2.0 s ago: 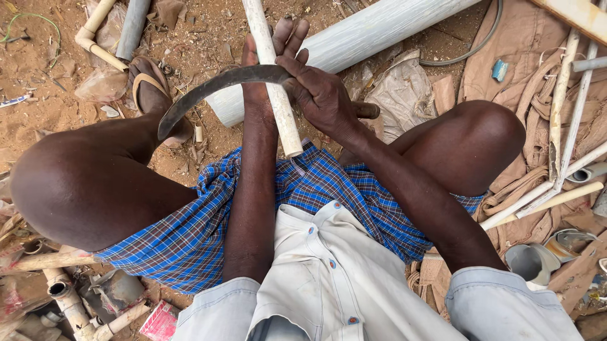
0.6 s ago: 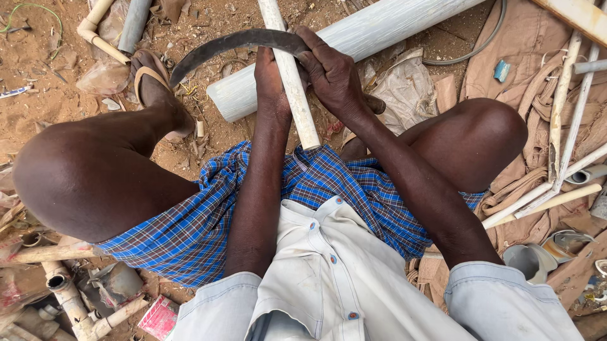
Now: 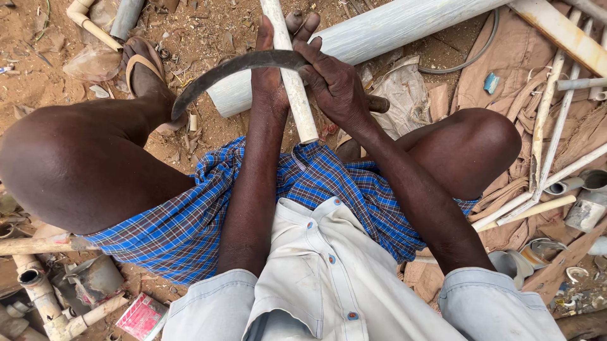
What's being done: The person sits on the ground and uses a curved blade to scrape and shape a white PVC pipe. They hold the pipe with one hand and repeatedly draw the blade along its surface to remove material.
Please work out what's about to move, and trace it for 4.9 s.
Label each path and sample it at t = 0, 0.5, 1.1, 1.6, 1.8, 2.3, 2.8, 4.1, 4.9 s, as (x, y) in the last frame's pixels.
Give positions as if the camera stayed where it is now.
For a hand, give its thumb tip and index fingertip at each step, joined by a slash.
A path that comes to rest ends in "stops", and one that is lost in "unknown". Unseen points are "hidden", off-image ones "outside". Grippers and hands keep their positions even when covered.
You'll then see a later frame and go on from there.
curved metal sickle: (277, 59) (267, 36) (273, 58) (275, 44) (273, 81) (270, 50) (272, 56) (273, 68) (268, 52)
thin white PVC pipe: (287, 64) (295, 68) (301, 67) (306, 66) (289, 65) (296, 65) (296, 64) (302, 54) (300, 57)
left hand: (261, 28)/(289, 22) (267, 26)/(287, 26) (278, 35)/(293, 29) (278, 30)/(296, 23) (268, 33)/(290, 31) (266, 33)/(295, 34) (271, 33)/(299, 33) (279, 36)/(304, 35) (275, 38)/(302, 37)
right hand: (303, 69)/(302, 41) (310, 62)/(312, 34) (308, 67)/(309, 40) (310, 73)/(310, 45) (306, 80)/(303, 53) (303, 77)/(301, 49) (303, 76)/(301, 48) (317, 87)/(318, 61) (313, 84)/(315, 58)

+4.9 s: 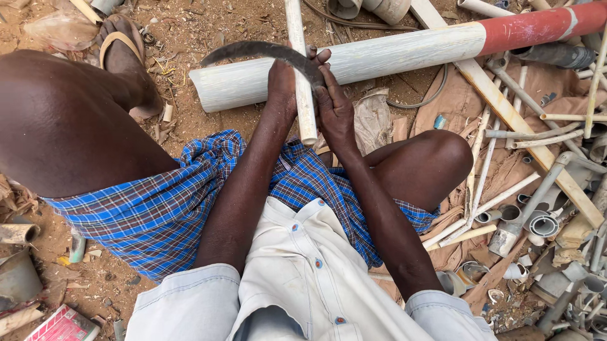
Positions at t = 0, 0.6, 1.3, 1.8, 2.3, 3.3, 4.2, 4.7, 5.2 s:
curved metal sickle: (280, 51) (280, 80) (277, 67) (281, 85) (282, 61) (285, 76) (279, 86) (284, 83) (282, 71)
thin white PVC pipe: (301, 66) (300, 69) (300, 74) (301, 77) (303, 79) (304, 78) (292, 74) stops
left hand: (282, 44)/(306, 49) (287, 41)/(297, 44) (294, 44)/(302, 48) (296, 48)/(298, 45) (296, 46)/(301, 45) (300, 46)/(295, 40) (278, 38)/(291, 47) (286, 42)/(292, 41) (282, 42)/(288, 44)
right hand: (316, 89)/(320, 67) (316, 101)/(321, 79) (314, 89)/(318, 67) (312, 93)/(314, 72) (315, 89)/(317, 69) (314, 93)/(315, 72) (309, 97)/(311, 75) (311, 97)/(311, 77) (310, 92)/(311, 70)

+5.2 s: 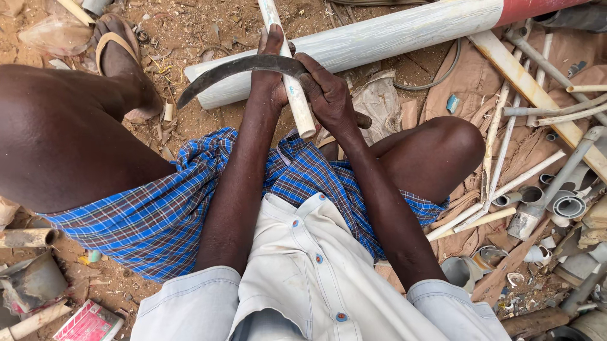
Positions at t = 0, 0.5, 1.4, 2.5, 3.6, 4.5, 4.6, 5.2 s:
curved metal sickle: (270, 63) (271, 56) (267, 58) (267, 86) (263, 66) (258, 86) (263, 97) (263, 60)
thin white PVC pipe: (286, 62) (287, 63) (286, 64) (285, 58) (280, 60) (271, 55) (277, 57) (281, 66)
left hand: (272, 28)/(280, 30) (266, 32)/(284, 42) (268, 32)/(286, 38) (271, 34)/(284, 41) (267, 38)/(279, 41) (260, 36)/(274, 39) (262, 36)/(275, 42) (269, 33)/(284, 42)
right hand: (302, 82)/(301, 59) (299, 79)/(299, 55) (294, 79)/(295, 56) (292, 95)/(290, 74) (290, 87)/(289, 66) (287, 95)/(285, 73) (287, 100)/(285, 79) (293, 80)/(292, 59)

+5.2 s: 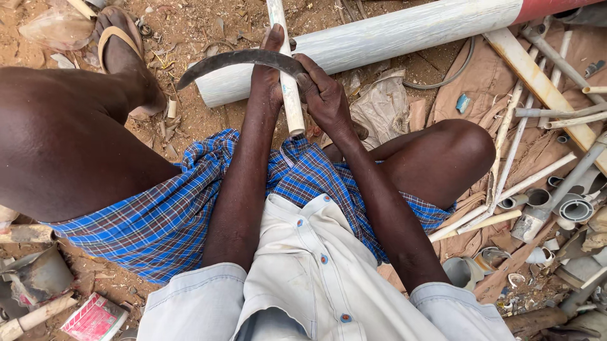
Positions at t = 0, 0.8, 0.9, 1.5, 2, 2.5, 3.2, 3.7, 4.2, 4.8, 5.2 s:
curved metal sickle: (267, 58) (269, 80) (268, 56) (263, 55) (268, 69) (266, 89) (257, 62) (254, 68) (261, 63) (261, 58) (258, 58)
thin white PVC pipe: (285, 62) (283, 56) (285, 59) (280, 55) (282, 57) (271, 57) (274, 59) (270, 60) (274, 58) (273, 51) (269, 53)
left hand: (274, 27)/(289, 37) (275, 30)/(283, 38) (277, 31)/(287, 36) (270, 31)/(283, 38) (273, 31)/(281, 35) (261, 31)/(273, 37) (256, 34)/(272, 42) (252, 34)/(272, 41) (259, 32)/(282, 43) (259, 27)/(276, 33) (248, 27)/(267, 28)
right hand: (298, 79)/(298, 57) (299, 91)/(298, 68) (299, 80)/(299, 57) (295, 78)/(294, 55) (297, 82)/(296, 61) (295, 93)/(292, 71) (289, 83)/(288, 61) stops

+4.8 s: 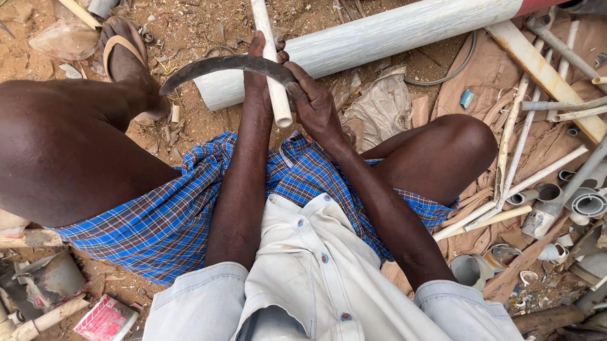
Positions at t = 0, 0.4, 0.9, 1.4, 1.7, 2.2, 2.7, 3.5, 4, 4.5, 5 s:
curved metal sickle: (256, 64) (253, 65) (244, 71) (262, 46) (261, 41) (261, 54) (264, 68) (277, 65) (268, 89) (269, 77) (268, 71)
thin white PVC pipe: (270, 57) (266, 59) (260, 58) (263, 59) (276, 62) (280, 61) (273, 55) (263, 44) (254, 43) (256, 45) (251, 48)
left hand: (256, 34)/(272, 39) (244, 35)/(263, 35) (245, 34)/(268, 43) (245, 42)/(262, 44) (264, 41)/(276, 42) (266, 37)/(278, 40) (274, 42)/(280, 45) (254, 29)/(274, 40) (246, 33)/(267, 46) (244, 37)/(260, 47) (238, 35)/(253, 45)
right hand: (286, 89)/(286, 66) (285, 91)/(283, 66) (282, 96)/(281, 71) (298, 86)/(300, 61) (297, 78)/(298, 55) (294, 84)/(294, 61) (295, 87)/(295, 63) (293, 81)/(294, 56) (288, 92)/(287, 67) (285, 94)/(284, 70) (283, 90)/(283, 64)

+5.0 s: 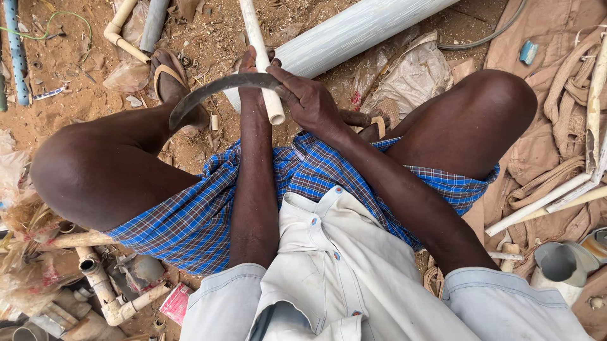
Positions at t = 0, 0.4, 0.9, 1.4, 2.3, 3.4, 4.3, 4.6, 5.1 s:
curved metal sickle: (258, 80) (259, 89) (256, 86) (259, 70) (256, 74) (255, 105) (244, 63) (249, 64) (248, 76)
thin white PVC pipe: (261, 56) (260, 52) (259, 53) (268, 55) (262, 55) (265, 52) (273, 54) (275, 54) (280, 58)
left hand: (246, 48)/(263, 53) (248, 49)/(261, 51) (247, 48)/(265, 53) (249, 49)/(267, 51) (249, 50)/(267, 53) (252, 47)/(269, 50) (256, 44)/(271, 43) (263, 43)/(275, 41) (265, 46)/(280, 47)
right hand: (276, 93)/(272, 69) (278, 101)/(272, 77) (277, 96)/(273, 72) (279, 88)/(276, 65) (273, 88)/(269, 64) (277, 112)/(269, 90) (287, 84)/(283, 57) (285, 85)/(281, 58) (281, 96)/(275, 73)

